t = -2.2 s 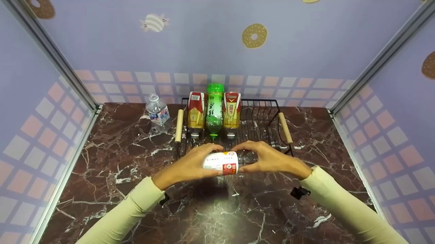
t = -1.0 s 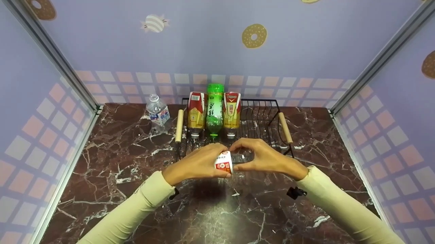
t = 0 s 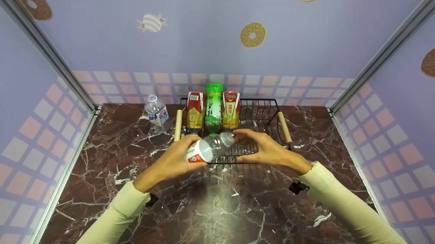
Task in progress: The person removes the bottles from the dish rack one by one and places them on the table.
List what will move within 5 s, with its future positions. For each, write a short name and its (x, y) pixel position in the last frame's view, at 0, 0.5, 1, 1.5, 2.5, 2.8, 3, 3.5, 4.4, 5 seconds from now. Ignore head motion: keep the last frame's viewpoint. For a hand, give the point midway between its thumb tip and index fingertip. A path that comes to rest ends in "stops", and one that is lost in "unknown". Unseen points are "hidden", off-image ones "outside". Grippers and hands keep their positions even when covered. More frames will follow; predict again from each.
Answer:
clear bottle with white and red label: (200, 152) (180, 139) (166, 137) (155, 138) (138, 136) (137, 135) (137, 135) (139, 133) stops
left hand: (202, 151) (181, 136) (166, 135) (155, 135) (139, 133) (138, 132) (138, 131) (139, 128) (140, 128) (135, 139)
right hand: (233, 143) (234, 142) (235, 141) (236, 141) (236, 135) (236, 135) (235, 134) (237, 130) stops

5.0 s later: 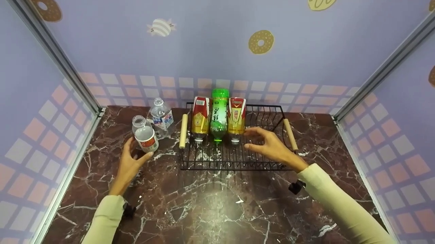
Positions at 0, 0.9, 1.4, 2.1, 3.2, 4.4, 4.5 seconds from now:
left hand: (139, 142) (163, 154) (175, 155) (182, 153) (186, 149) stops
right hand: (243, 136) (244, 134) (246, 135) (245, 136) (243, 129) (241, 119) (240, 119)

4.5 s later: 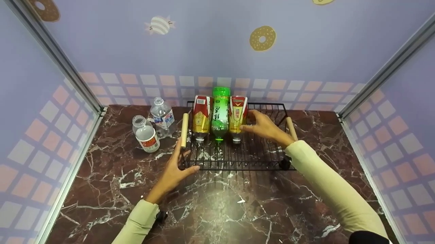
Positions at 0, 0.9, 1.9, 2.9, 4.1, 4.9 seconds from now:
red and yellow labeled bottle: (238, 118) (238, 118) (249, 116) (257, 125) (247, 137) (244, 147)
right hand: (241, 117) (234, 119) (248, 115) (256, 126) (255, 137) (252, 142)

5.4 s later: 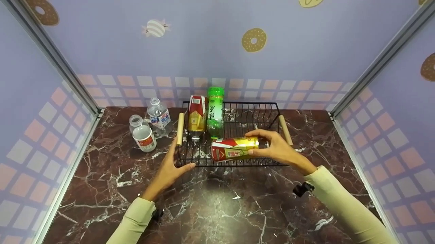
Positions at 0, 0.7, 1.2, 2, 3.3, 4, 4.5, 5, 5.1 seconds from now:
red and yellow labeled bottle: (237, 148) (235, 154) (233, 156) (229, 165) (229, 174) (229, 174) (232, 179) stops
left hand: (183, 147) (193, 149) (204, 154) (216, 165) (224, 179) (223, 178) (229, 180) stops
right hand: (245, 142) (243, 146) (241, 148) (235, 158) (231, 169) (234, 163) (243, 150) stops

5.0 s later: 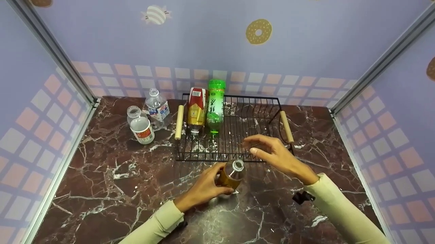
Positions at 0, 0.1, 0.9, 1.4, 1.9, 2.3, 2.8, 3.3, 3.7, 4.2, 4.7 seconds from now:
left hand: (230, 175) (230, 175) (231, 174) (231, 175) (216, 173) (198, 168) (185, 165) (176, 150) (180, 142) (183, 138) (185, 140)

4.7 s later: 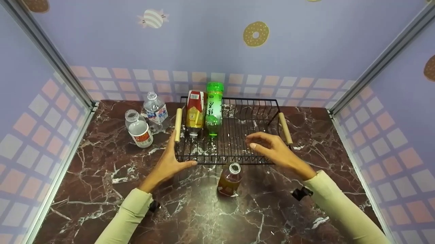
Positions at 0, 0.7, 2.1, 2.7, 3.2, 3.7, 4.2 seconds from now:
right hand: (247, 139) (243, 125) (227, 113) (224, 112) (221, 110) (217, 108) (216, 108)

